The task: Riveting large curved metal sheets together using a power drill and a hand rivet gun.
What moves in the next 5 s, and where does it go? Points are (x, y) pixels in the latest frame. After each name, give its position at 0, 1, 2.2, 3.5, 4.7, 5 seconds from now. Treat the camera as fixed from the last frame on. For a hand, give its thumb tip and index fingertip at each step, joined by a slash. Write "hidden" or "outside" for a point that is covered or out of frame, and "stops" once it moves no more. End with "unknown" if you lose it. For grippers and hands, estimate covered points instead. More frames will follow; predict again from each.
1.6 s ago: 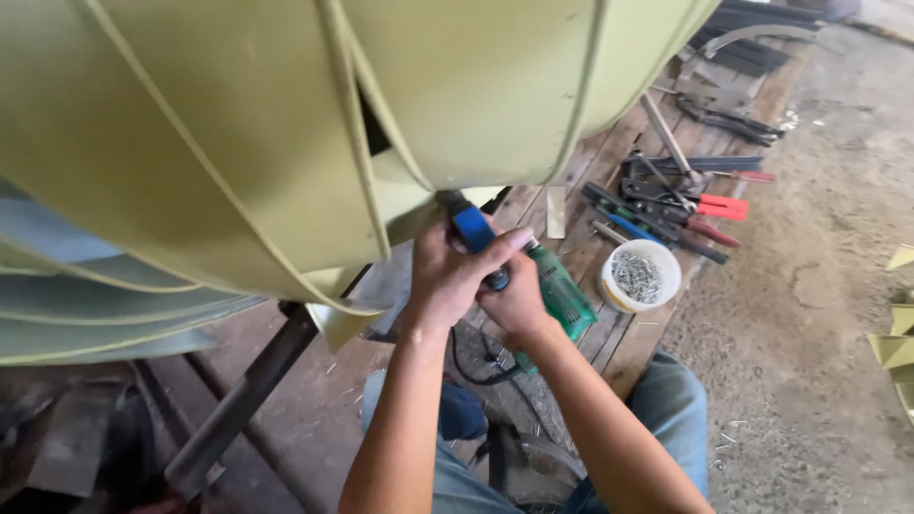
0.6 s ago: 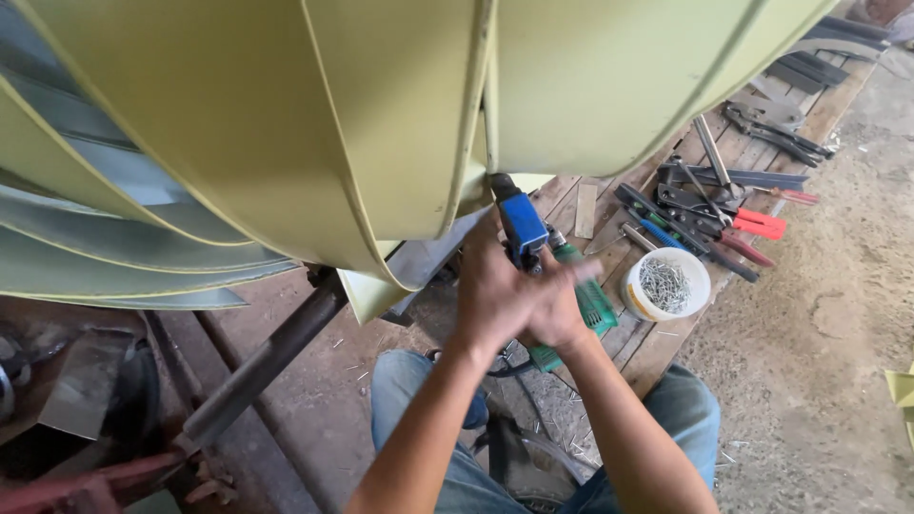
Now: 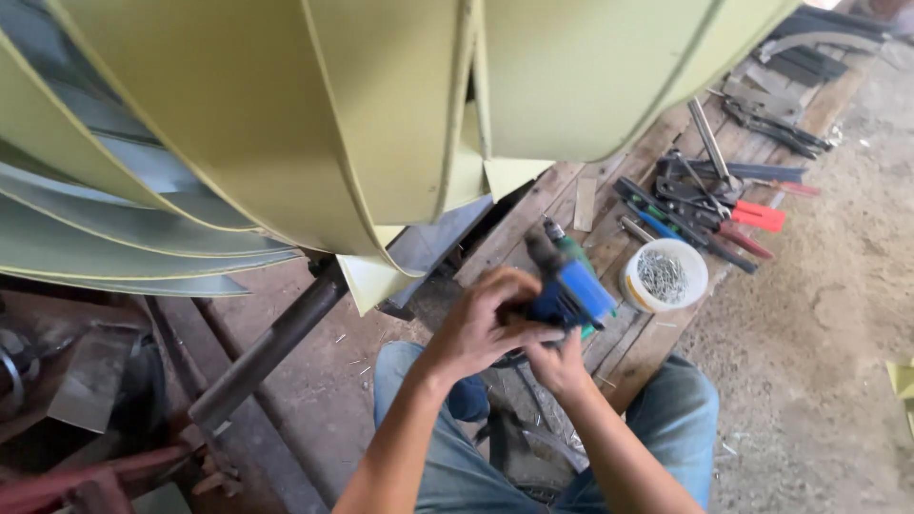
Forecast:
blue hand rivet gun: (577, 290) (599, 346) (595, 365) (628, 348) (684, 255) (684, 255)
turbine assembly of curved yellow-green metal sheets: (357, 121) (357, 121) (357, 121) (357, 121) (357, 121) (293, 157)
small silver rivet: hidden (667, 255) (652, 350) (643, 301) hidden hidden
left hand: (554, 336)/(541, 301) (579, 372)/(553, 354) (576, 385)/(554, 364) (622, 383)/(587, 365) (509, 304)/(507, 302) (410, 293)/(411, 269)
right hand: (517, 327)/(520, 306) (661, 259)/(666, 258) (673, 347)/(655, 336) (583, 380)/(592, 343) (594, 288)/(599, 275) (424, 236)/(418, 209)

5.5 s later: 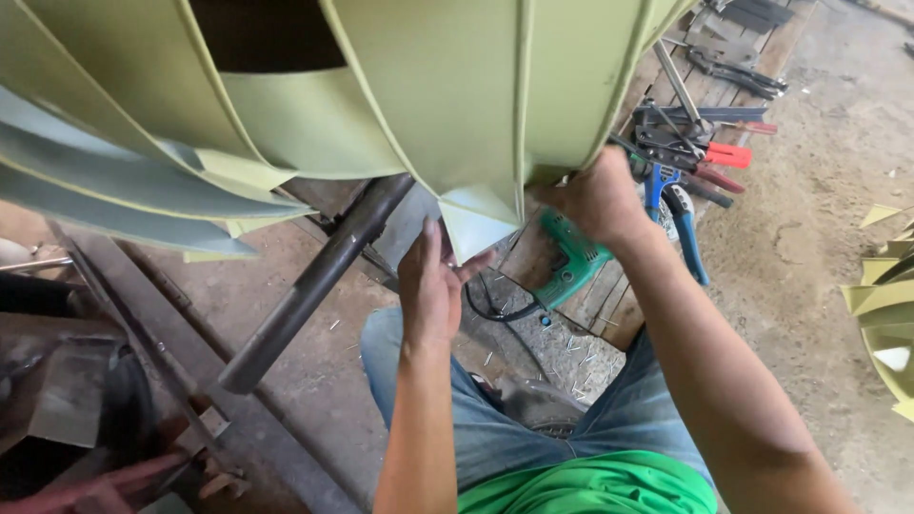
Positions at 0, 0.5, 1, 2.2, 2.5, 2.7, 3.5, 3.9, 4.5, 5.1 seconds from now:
green power drill: (574, 250) (574, 250) (574, 250) (574, 250) (574, 250) (574, 250) (602, 266) (556, 268) (524, 268) (515, 264)
turbine assembly of curved yellow-green metal sheets: (328, 100) (366, 59) (406, 80) (408, 83) (392, 62) (425, 55) (324, 80) (323, 82) (345, 77) (355, 93)
left hand: (428, 225)/(457, 209) (450, 275)/(460, 284) (456, 156)/(477, 166) (478, 140)/(464, 122) (462, 132)/(469, 135) (457, 137)/(463, 137) (453, 141)/(458, 140) (460, 143)/(467, 150) (458, 149)/(455, 135) (452, 182)/(453, 156)
right hand: (532, 192)/(535, 167) (492, 146)/(507, 109) (527, 155)/(540, 137) (508, 130)/(537, 98) (630, 183)/(645, 184) (575, 289)/(590, 286) (611, 294)/(614, 256) (548, 323)/(594, 259) (508, 318)/(561, 256) (497, 306)/(543, 246)

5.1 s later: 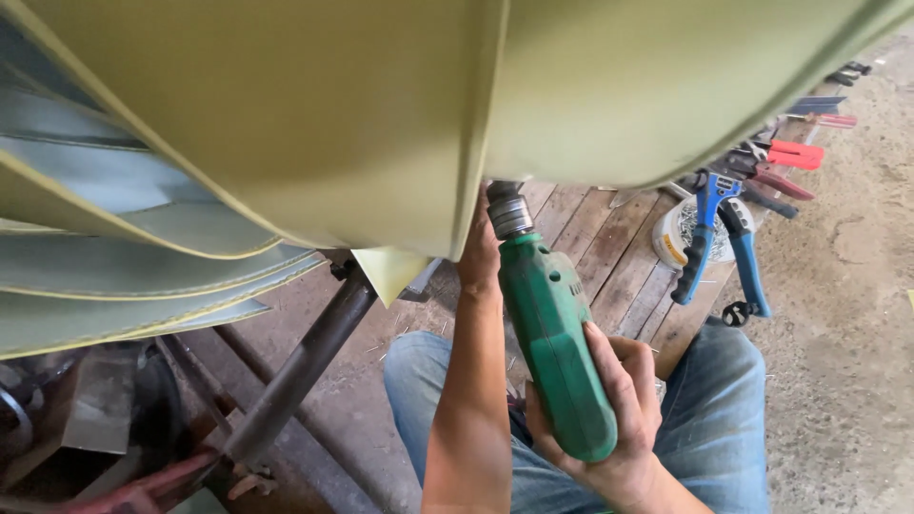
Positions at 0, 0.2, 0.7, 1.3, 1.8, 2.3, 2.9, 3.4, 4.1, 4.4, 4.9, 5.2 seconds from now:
blue hand rivet gun: (715, 210) (715, 210) (715, 210) (715, 210) (745, 228) (555, 242) (537, 226) (523, 229) (546, 258) (529, 251) (524, 253) (533, 250)
green power drill: (557, 343) (558, 349) (652, 352) (620, 282) stops
turbine assembly of curved yellow-green metal sheets: (371, 136) (337, 127) (328, 123) (377, 119) (389, 95) (315, 115) (349, 122) (358, 132) (373, 85) stops
left hand: (478, 206)/(479, 178) (481, 204)/(475, 185) (485, 177)/(498, 185) (471, 210)/(456, 178) (493, 180)/(501, 185) (488, 181)/(501, 185) (493, 189)/(497, 189) (490, 223)/(487, 201) (516, 218)/(520, 210) (508, 223)/(509, 212) (502, 217)/(503, 205) (504, 215)/(508, 201)
right hand: (536, 382)/(591, 324) (539, 400)/(596, 330) (640, 397)/(672, 349) (606, 327)/(623, 310) (701, 247)/(732, 240) (522, 252)/(554, 225) (500, 237)/(530, 219) (503, 238)/(536, 204) (554, 308)/(587, 219) (545, 275)/(555, 233) (545, 284)/(552, 233) (547, 287)/(566, 237)

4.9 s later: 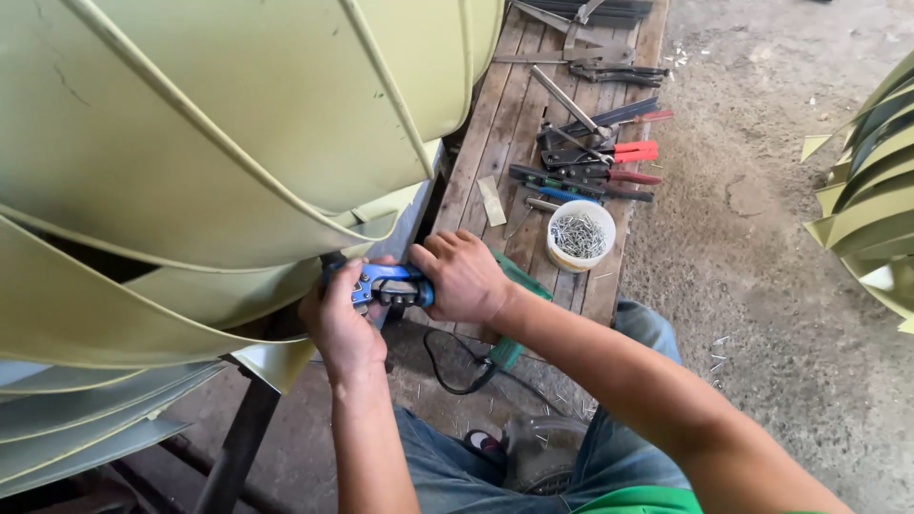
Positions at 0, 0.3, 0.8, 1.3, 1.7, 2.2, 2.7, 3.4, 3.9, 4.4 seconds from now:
blue hand rivet gun: (383, 283) (384, 278) (468, 316) (533, 332) (529, 332) (535, 349) (524, 347) (527, 346) (523, 332) (585, 225)
small silver rivet: hidden hidden hidden hidden (597, 207) (591, 218) (564, 294) (541, 314) (506, 286) (529, 201)
left hand: (351, 259)/(354, 249) (351, 258)/(357, 244) (504, 351)/(483, 309) (535, 350)/(512, 355) (534, 350)/(509, 359) (542, 362)/(515, 369) (530, 353)/(507, 362) (527, 354)/(504, 363) (535, 342)/(511, 354) (588, 290)/(567, 278)
right hand: (429, 303)/(420, 257) (423, 305)/(423, 257) (467, 376)/(456, 342) (563, 226)/(567, 222) (586, 206)/(587, 209) (606, 228)/(598, 203) (574, 305)/(571, 296) (552, 314)/(559, 310) (528, 390)/(512, 346) (598, 257)/(611, 233)

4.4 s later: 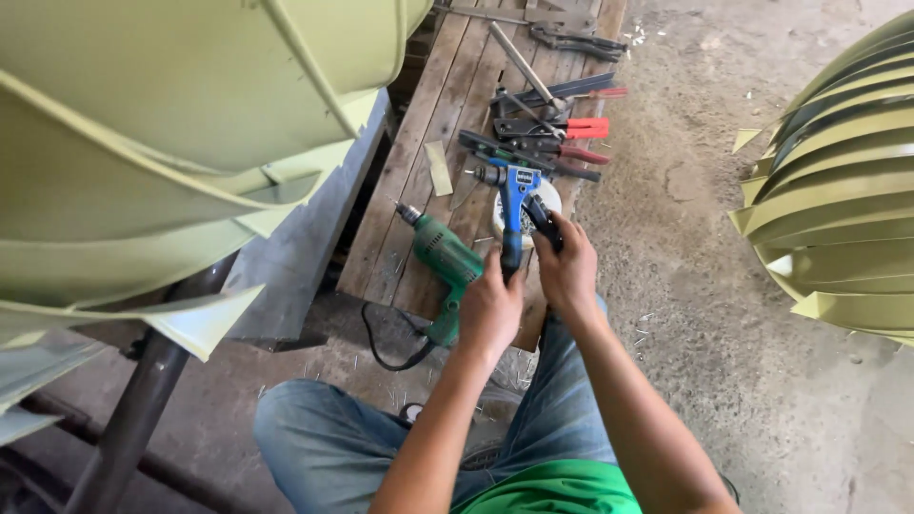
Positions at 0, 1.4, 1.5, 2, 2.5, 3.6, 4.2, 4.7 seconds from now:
blue hand rivet gun: (520, 200) (472, 190) stops
turbine assembly of curved yellow-green metal sheets: (164, 157) (95, 200) (116, 202) (133, 205) (112, 209) (141, 129) (124, 139) (26, 204)
left hand: (522, 268)/(503, 255) (245, 243)/(251, 233) (248, 242)/(259, 231) (218, 253)/(247, 215) (260, 214)/(285, 190) (237, 202)/(254, 198) (233, 217)/(256, 217) (198, 163)/(158, 132)
right hand: (536, 235)/(550, 211) (246, 242)/(241, 206) (243, 236)/(240, 204) (306, 225)/(310, 195) (285, 197)/(308, 165) (265, 191)/(277, 161) (288, 178)/(298, 151) (257, 189)/(280, 140)

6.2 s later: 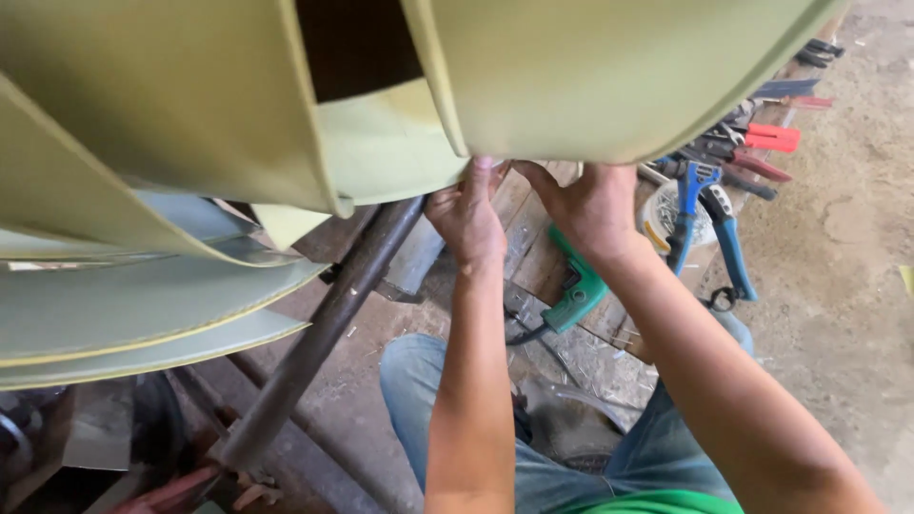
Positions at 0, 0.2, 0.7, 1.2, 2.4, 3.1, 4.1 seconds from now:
green power drill: (578, 283) (578, 283) (555, 237) (617, 339) (497, 350) (517, 337) (586, 268)
turbine assembly of curved yellow-green metal sheets: (343, 128) (340, 124) (319, 127) (311, 129) (312, 119) (314, 114) (332, 94)
left hand: (479, 151)/(476, 143) (468, 154)/(468, 146) (456, 155)/(458, 145) (457, 151)/(455, 143) (466, 161)/(465, 154) (461, 158)/(466, 156) (454, 153)/(457, 145)
right hand: (517, 165)/(543, 125) (578, 264)/(611, 253) (548, 254)/(581, 245) (647, 347)/(629, 307) (529, 372)/(578, 304) (526, 369)/(571, 290) (590, 273)/(573, 266)

